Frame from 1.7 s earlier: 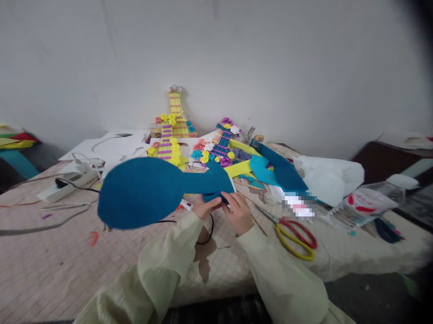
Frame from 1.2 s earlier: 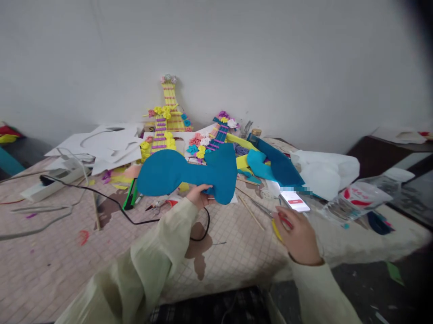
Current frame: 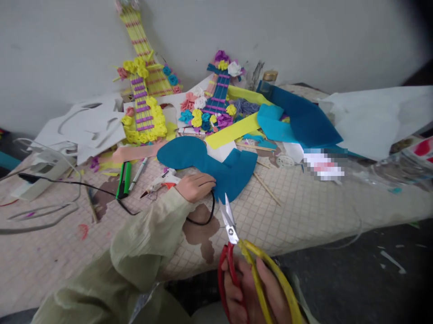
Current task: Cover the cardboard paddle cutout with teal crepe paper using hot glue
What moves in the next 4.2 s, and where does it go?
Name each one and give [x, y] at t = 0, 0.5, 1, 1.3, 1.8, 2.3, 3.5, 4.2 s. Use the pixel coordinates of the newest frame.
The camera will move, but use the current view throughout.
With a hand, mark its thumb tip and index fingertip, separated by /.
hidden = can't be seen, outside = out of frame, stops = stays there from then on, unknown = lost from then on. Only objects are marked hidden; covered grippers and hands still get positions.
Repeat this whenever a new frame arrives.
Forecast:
red and yellow scissors: [242, 257] [234, 248] [226, 246] [226, 247] [229, 246] [228, 251] [220, 244] [219, 242]
left hand: [214, 191]/[217, 187] [218, 198]/[223, 196] [217, 199]/[222, 198] [217, 198]/[222, 196] stops
right hand: [252, 254]/[227, 271] [242, 241]/[220, 260] [235, 242]/[213, 264] [233, 245]/[215, 275] [239, 239]/[215, 259] [234, 243]/[214, 266] [227, 234]/[208, 257] [225, 232]/[209, 262]

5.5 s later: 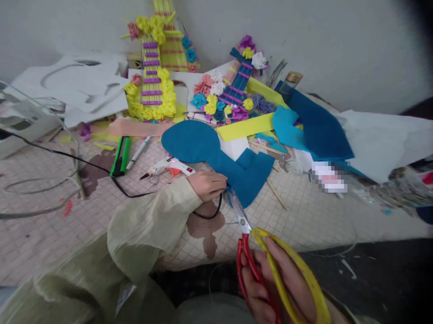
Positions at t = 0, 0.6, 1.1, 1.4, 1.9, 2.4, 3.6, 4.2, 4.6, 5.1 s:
teal paper-covered cardboard paddle: [219, 160] [218, 160] [217, 160] [217, 160] [217, 160] [218, 159] [284, 149] [261, 98] [266, 98] [251, 154]
red and yellow scissors: [257, 248] [266, 237] [263, 233] [260, 231] [261, 226] [307, 226] hidden [431, 303] [347, 244] [340, 167]
left hand: [224, 189]/[226, 191] [223, 189]/[225, 190] [224, 191]/[226, 193] [224, 192]/[227, 193] [223, 192]/[226, 193] [222, 188]/[226, 189] [243, 234]/[268, 242] [274, 187]/[264, 159] [247, 154]/[239, 143] [232, 172]/[230, 166]
right hand: [255, 238]/[256, 281] [260, 223]/[260, 258] [258, 224]/[253, 252] [255, 218]/[250, 248] [252, 213]/[260, 250] [299, 216]/[297, 246] unknown

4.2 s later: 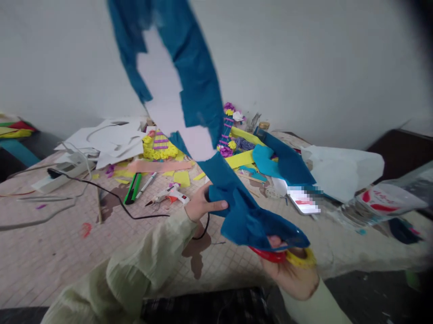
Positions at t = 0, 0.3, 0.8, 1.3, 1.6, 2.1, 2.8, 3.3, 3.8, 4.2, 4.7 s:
teal paper-covered cardboard paddle: [208, 157] [213, 156] [222, 183] [222, 191] [223, 192] [220, 191] [220, 191] [225, 187] [220, 162] [216, 168] [223, 181]
red and yellow scissors: [286, 255] [279, 242] [274, 189] [259, 192] [255, 221] [277, 223] [280, 226] stops
thin wooden stick: [255, 217] [255, 217] [255, 217] [255, 217] [255, 217] [255, 217] [244, 209] [259, 190] hidden hidden hidden
left hand: [228, 203]/[228, 186] [212, 183]/[210, 177] [214, 197]/[215, 193] [212, 195]/[213, 186] [219, 199]/[226, 187] [185, 226]/[187, 217] [208, 223]/[208, 222] [216, 206]/[209, 204] [198, 177]/[199, 173] [207, 184]/[199, 176] [205, 191]/[199, 173]
right hand: [285, 236]/[266, 222] [267, 221]/[266, 231] [252, 196]/[251, 189] [243, 196]/[251, 197] [243, 222]/[244, 217] [275, 227]/[279, 220] [255, 223]/[251, 219] [268, 194]/[264, 191] [234, 170]/[233, 169] [226, 181]/[230, 176] [221, 191]/[224, 181]

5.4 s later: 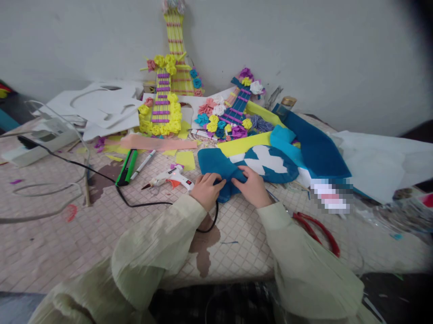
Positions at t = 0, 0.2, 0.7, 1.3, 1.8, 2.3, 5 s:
teal paper-covered cardboard paddle: [240, 169] [240, 169] [241, 169] [241, 168] [246, 169] [246, 171] [285, 143]
red and yellow scissors: [306, 227] [306, 227] [306, 227] [306, 227] [299, 227] hidden [295, 255]
left hand: [218, 188]/[227, 182] [219, 188]/[228, 186] [222, 191]/[228, 188] [222, 190]/[228, 186] [247, 201]/[242, 183] [226, 177]/[225, 180] [241, 176]/[225, 163]
right hand: [234, 179]/[235, 168] [232, 179]/[235, 168] [232, 181]/[232, 169] [256, 182]/[255, 171] [304, 238]/[303, 228] unknown

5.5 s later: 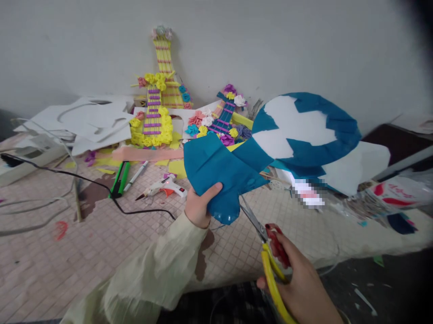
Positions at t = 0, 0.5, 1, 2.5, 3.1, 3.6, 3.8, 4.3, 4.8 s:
teal paper-covered cardboard paddle: [252, 157] [253, 158] [253, 159] [254, 171] [258, 176] [258, 182] [257, 182] [256, 183] [260, 187]
red and yellow scissors: [271, 249] [271, 251] [273, 251] [283, 248] [275, 256] [270, 255] [267, 253] stops
left hand: [223, 183]/[209, 169] [222, 185]/[209, 170] [224, 186]/[210, 171] [225, 188]/[213, 177] [230, 193]/[221, 183] [233, 195]/[224, 185] [233, 195]/[225, 186] [233, 197]/[225, 186] [236, 199]/[229, 189]
right hand: [263, 273]/[268, 232] [259, 274]/[269, 232] [264, 272]/[274, 235] [271, 261]/[285, 236] [270, 274]/[261, 255] [269, 277]/[259, 260] [263, 260]/[254, 263] [260, 267]/[257, 265] [257, 263]/[257, 263]

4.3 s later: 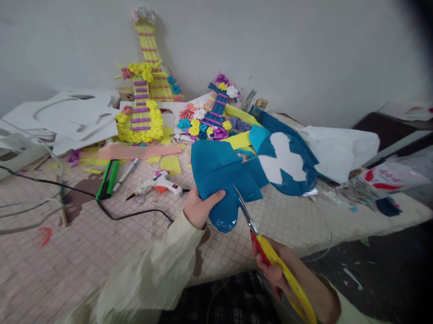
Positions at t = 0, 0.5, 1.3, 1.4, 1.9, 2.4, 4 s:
teal paper-covered cardboard paddle: [250, 176] [254, 179] [256, 181] [255, 181] [260, 185] [263, 190] [229, 157]
red and yellow scissors: [262, 245] [262, 245] [262, 243] [261, 242] [262, 242] [263, 241] [285, 229]
left hand: [227, 191]/[218, 180] [230, 193]/[223, 183] [232, 197]/[225, 186] [232, 197]/[224, 187] [235, 200]/[228, 188] [237, 204]/[230, 189] [211, 177]/[201, 169]
right hand: [256, 259]/[253, 257] [253, 256]/[254, 255] [255, 253]/[252, 258] [256, 248]/[250, 255] [255, 240]/[249, 252] [262, 233]/[247, 251] [276, 238]/[275, 235]

